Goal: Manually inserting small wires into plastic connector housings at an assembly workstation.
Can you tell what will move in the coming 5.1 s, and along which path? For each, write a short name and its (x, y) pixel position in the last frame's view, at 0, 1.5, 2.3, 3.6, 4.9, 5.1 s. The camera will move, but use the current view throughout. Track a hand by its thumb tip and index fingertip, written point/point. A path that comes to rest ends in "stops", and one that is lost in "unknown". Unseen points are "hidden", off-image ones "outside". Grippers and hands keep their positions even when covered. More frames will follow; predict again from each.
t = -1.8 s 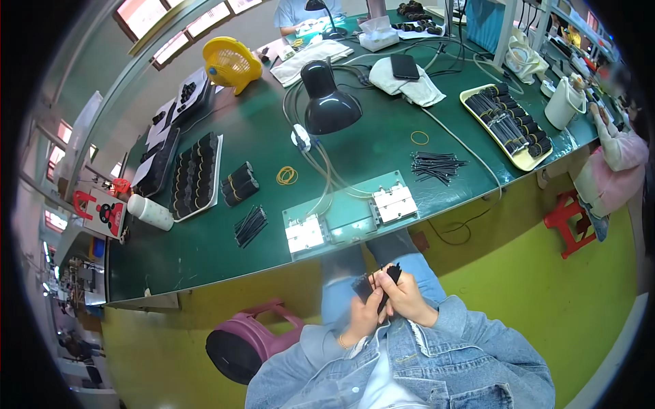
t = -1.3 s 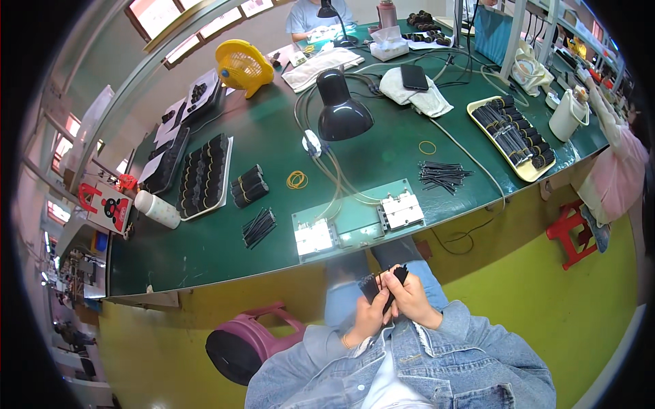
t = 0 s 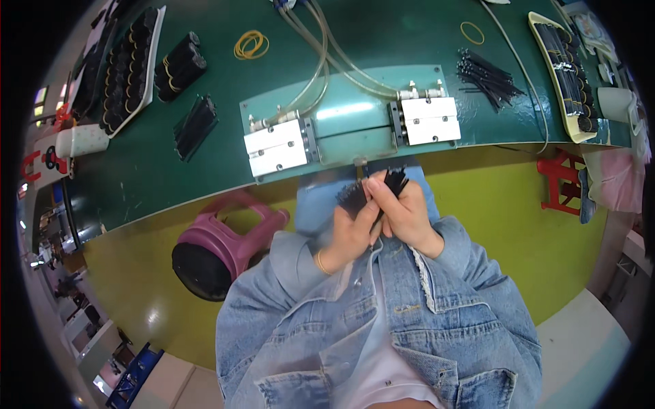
bundle of short black wires: (370, 196) (365, 192) (365, 188) stops
right hand: (375, 183)/(364, 193) (369, 173)/(360, 188) stops

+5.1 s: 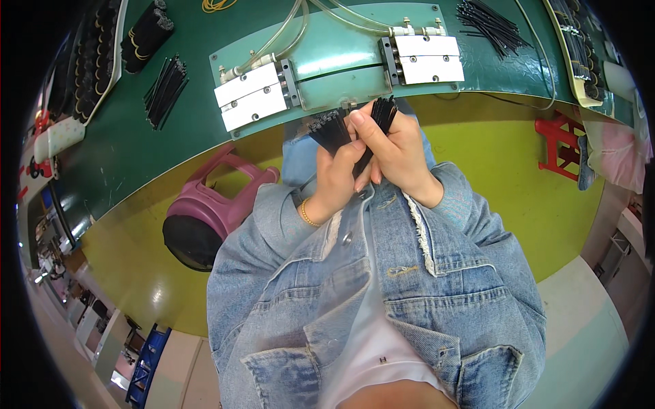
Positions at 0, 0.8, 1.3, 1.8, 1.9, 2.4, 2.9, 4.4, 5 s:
left hand: (358, 140)/(371, 139) (356, 143)/(377, 138) (351, 140)/(371, 132) (357, 145)/(376, 150) (356, 146)/(375, 151) (357, 143)/(375, 146) (355, 141)/(373, 144) (356, 145)/(374, 146) (352, 146)/(375, 153)

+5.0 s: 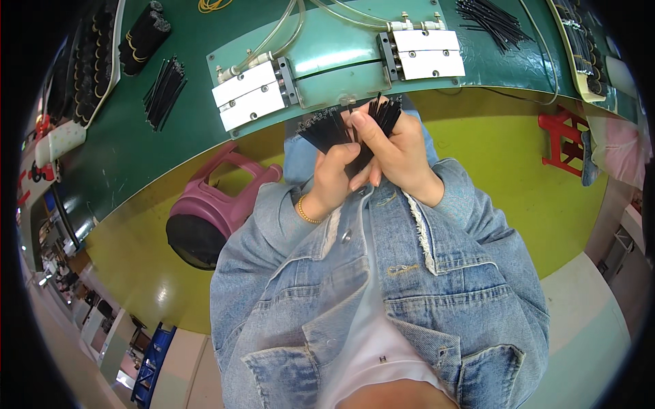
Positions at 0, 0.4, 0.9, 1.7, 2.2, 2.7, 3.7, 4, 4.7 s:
left hand: (352, 143)/(376, 150) (358, 138)/(373, 133) (354, 137)/(370, 128) (354, 135)/(371, 136) (356, 134)/(371, 136) (356, 134)/(370, 135) (356, 135)/(371, 136) (358, 137)/(372, 136) (358, 142)/(377, 135)

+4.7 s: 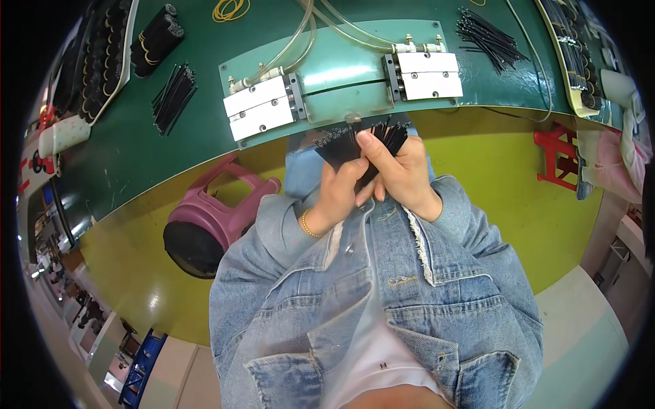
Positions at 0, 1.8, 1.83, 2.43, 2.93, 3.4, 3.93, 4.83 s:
right hand: (364, 138)/(358, 157) (363, 129)/(357, 154) (362, 129)/(357, 154) (361, 125)/(358, 151) (364, 129)/(355, 145) stops

